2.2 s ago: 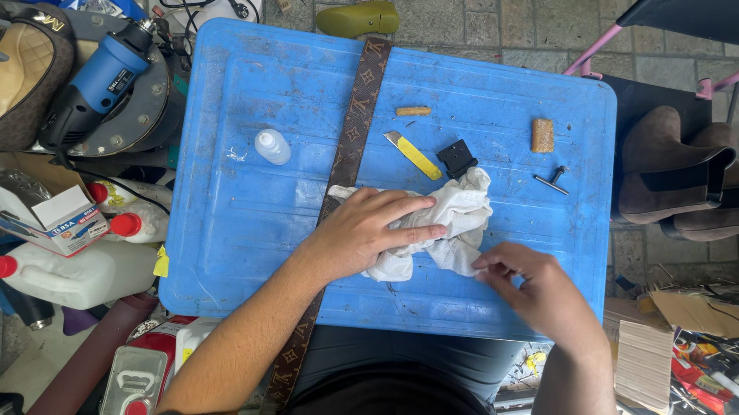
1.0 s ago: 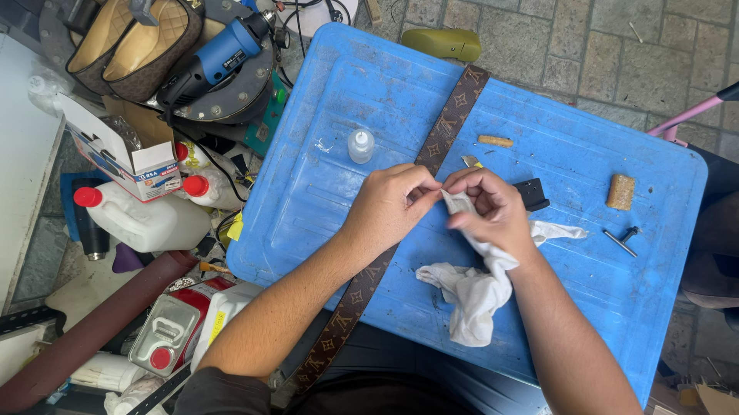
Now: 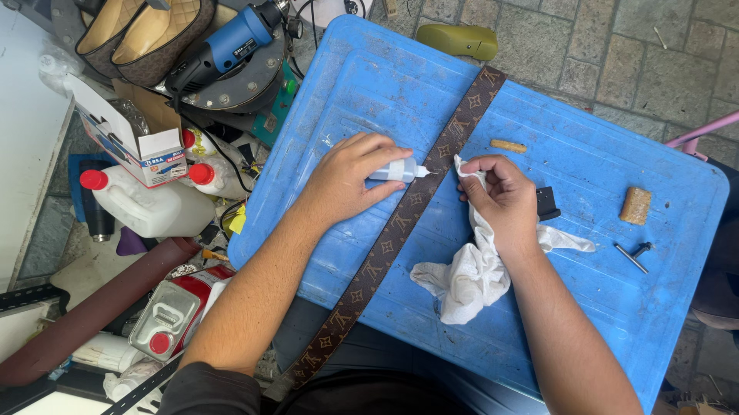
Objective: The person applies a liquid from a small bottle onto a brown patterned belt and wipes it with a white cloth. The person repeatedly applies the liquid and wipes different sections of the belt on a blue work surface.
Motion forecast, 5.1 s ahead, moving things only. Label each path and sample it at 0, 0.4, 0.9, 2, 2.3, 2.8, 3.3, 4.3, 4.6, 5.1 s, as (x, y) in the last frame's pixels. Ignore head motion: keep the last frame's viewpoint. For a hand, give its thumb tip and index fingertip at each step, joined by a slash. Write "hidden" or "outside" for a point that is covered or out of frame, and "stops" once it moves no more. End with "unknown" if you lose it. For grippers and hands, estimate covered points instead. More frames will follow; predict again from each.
white cloth: (475, 271) (468, 266) (465, 262) (465, 263) (466, 263) (466, 264) (462, 261) (458, 273) stops
small clear dropper bottle: (395, 171) (394, 170) (401, 169) (394, 188) (393, 179) (386, 150) (377, 108) (378, 121) stops
left hand: (401, 189)/(409, 154) (401, 188)/(409, 157) (410, 187)/(415, 156) (397, 207)/(406, 178) (400, 199)/(405, 167) (399, 167)/(389, 136) (385, 130)/(367, 86) (420, 225)/(404, 199) stops
right hand: (463, 177)/(465, 168) (453, 169)/(451, 160) (455, 159)/(460, 153) (450, 165)/(451, 156) (450, 167)/(450, 158) (450, 171)/(445, 160) (446, 168)/(446, 162) (440, 179)/(440, 172) (434, 185)/(432, 176) (432, 193)/(424, 174)

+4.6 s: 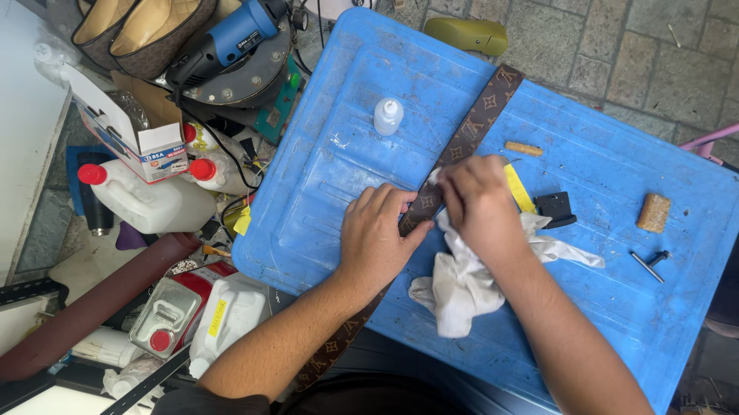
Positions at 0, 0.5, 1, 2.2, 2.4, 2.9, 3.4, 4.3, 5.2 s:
brown patterned belt: (418, 211) (415, 212) (416, 214) (417, 215) (418, 219) (448, 224) (473, 210) (470, 213) (465, 214)
white cloth: (465, 280) (463, 282) (465, 272) (469, 309) (466, 292) (475, 330) (474, 315) stops
left hand: (428, 224)/(412, 198) (429, 227)/(413, 202) (429, 227)/(411, 204) (429, 228)/(411, 203) (429, 229)/(411, 204) (458, 238)/(464, 186) (482, 199)/(491, 185) (481, 207)/(478, 195) (469, 211)/(473, 197)
right hand: (445, 186)/(443, 177) (443, 194)/(435, 174) (455, 195)/(440, 171) (442, 222)/(437, 203) (457, 201)/(451, 180) (501, 220)/(489, 198) (474, 222)/(481, 210) (468, 228)/(481, 219) (464, 230)/(476, 220)

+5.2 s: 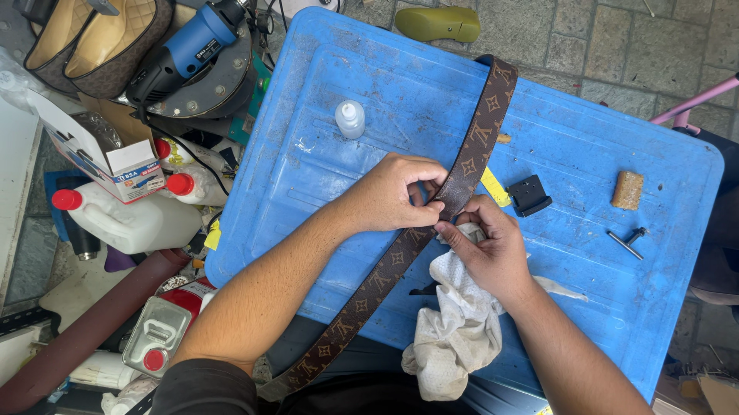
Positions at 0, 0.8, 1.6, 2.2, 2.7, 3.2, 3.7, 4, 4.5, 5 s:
brown patterned belt: (438, 213) (408, 206) (407, 211) (403, 206) (402, 205) (404, 202) (403, 197) stops
white cloth: (457, 320) (459, 312) (438, 305) (427, 297) (429, 302) (423, 290) (417, 282) (413, 269) (420, 231) (421, 262)
left hand: (442, 210)/(445, 195) (414, 216)/(417, 169) (403, 221)/(430, 146) (402, 220)/(431, 161) (403, 219)/(427, 161) (401, 222)/(427, 167) (398, 226)/(423, 172) stops
right hand: (440, 229)/(452, 218) (458, 220)/(468, 206) (425, 210)/(428, 204) (424, 195)/(434, 189) (422, 198)/(428, 191) (425, 192)/(430, 185) (420, 201)/(432, 197) (416, 212)/(422, 206) (427, 194)/(439, 185) (422, 215)/(424, 206)

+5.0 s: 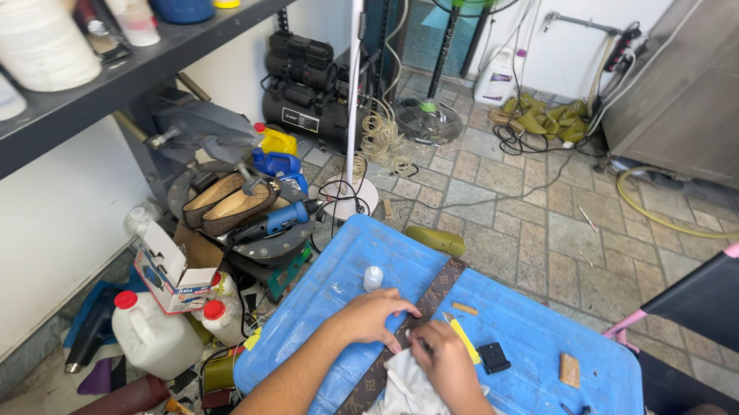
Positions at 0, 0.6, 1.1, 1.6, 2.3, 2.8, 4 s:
white cloth: (408, 387) (411, 401) (417, 405) outside outside outside outside
small clear dropper bottle: (372, 278) (372, 278) (372, 278) (373, 270) (394, 287) (391, 290) (402, 301)
left hand: (393, 355)/(416, 314) (399, 350)/(422, 311) (401, 335)/(409, 308) (394, 288)/(383, 264) (396, 298)/(410, 269) (393, 298)/(409, 273) (407, 308)/(424, 285)
right hand: (412, 344)/(414, 337) (412, 341)/(416, 336) (424, 331)/(427, 327) (438, 328)/(439, 322) (411, 350)/(416, 348) stops

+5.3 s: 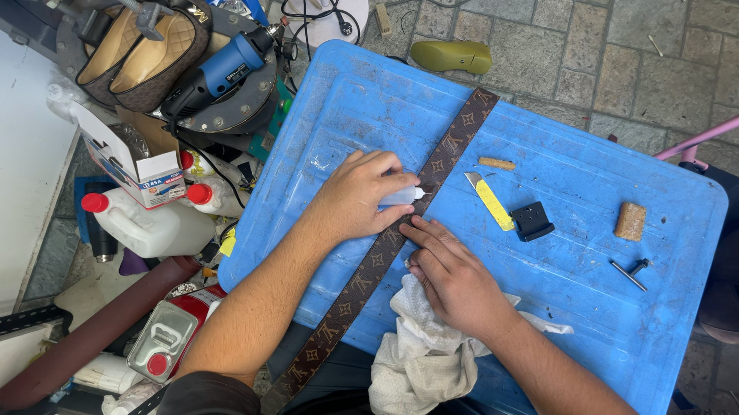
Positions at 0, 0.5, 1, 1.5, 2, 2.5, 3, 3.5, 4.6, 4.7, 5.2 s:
white cloth: (424, 350) (424, 351) (423, 353) (425, 356) (432, 304) (423, 301) (422, 299) (421, 292) (415, 296) stops
small clear dropper bottle: (400, 195) (388, 194) (380, 152) (367, 167) stops
left hand: (407, 214)/(415, 185) (397, 215)/(403, 184) (397, 169)/(386, 135) (380, 205)/(364, 185) (402, 243)/(393, 210) (404, 234)/(398, 206) (400, 233)/(400, 206) (401, 234)/(401, 207) (395, 234)/(400, 201) stops
right hand: (409, 269)/(415, 263) (409, 269)/(416, 262) (410, 270)/(414, 255) (413, 269)/(418, 263) (431, 199)/(441, 197) (422, 203)/(424, 194) (421, 209)/(415, 194) (419, 206)/(416, 191) (414, 208)/(415, 199) (414, 210)/(413, 200) (415, 205)/(416, 197)

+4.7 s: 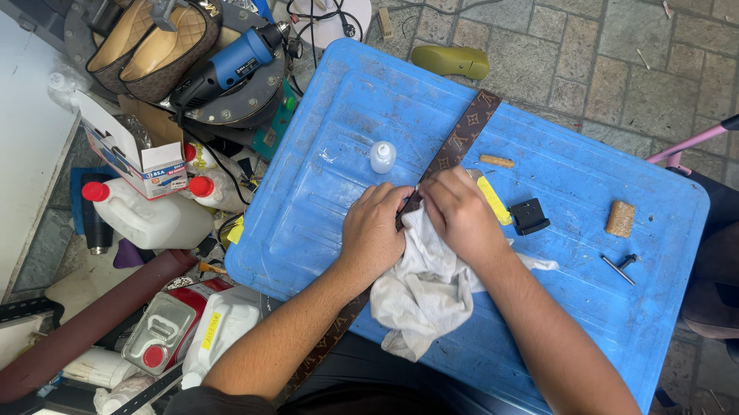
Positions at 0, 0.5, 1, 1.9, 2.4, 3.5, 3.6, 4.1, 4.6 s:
brown patterned belt: (403, 213) (403, 214) (405, 215) (407, 216) (404, 220) (462, 233) (462, 232) (464, 230) (457, 229)
white cloth: (423, 287) (422, 283) (419, 293) (428, 282) (427, 291) (443, 327) stops
left hand: (404, 225)/(410, 193) (404, 222)/(411, 193) (407, 223)/(412, 191) (412, 228)/(413, 192) (417, 228)/(412, 192) (460, 225)/(463, 207) (463, 193)/(468, 203) (474, 220)/(472, 210) (471, 204)/(469, 208)
right hand: (425, 201)/(425, 191) (426, 196)/(427, 189) (423, 198)/(425, 192) (438, 192)/(440, 188) (435, 204)/(436, 197) (465, 238)/(475, 223) (466, 241)/(477, 228) (464, 241)/(477, 229) (457, 243)/(468, 235)

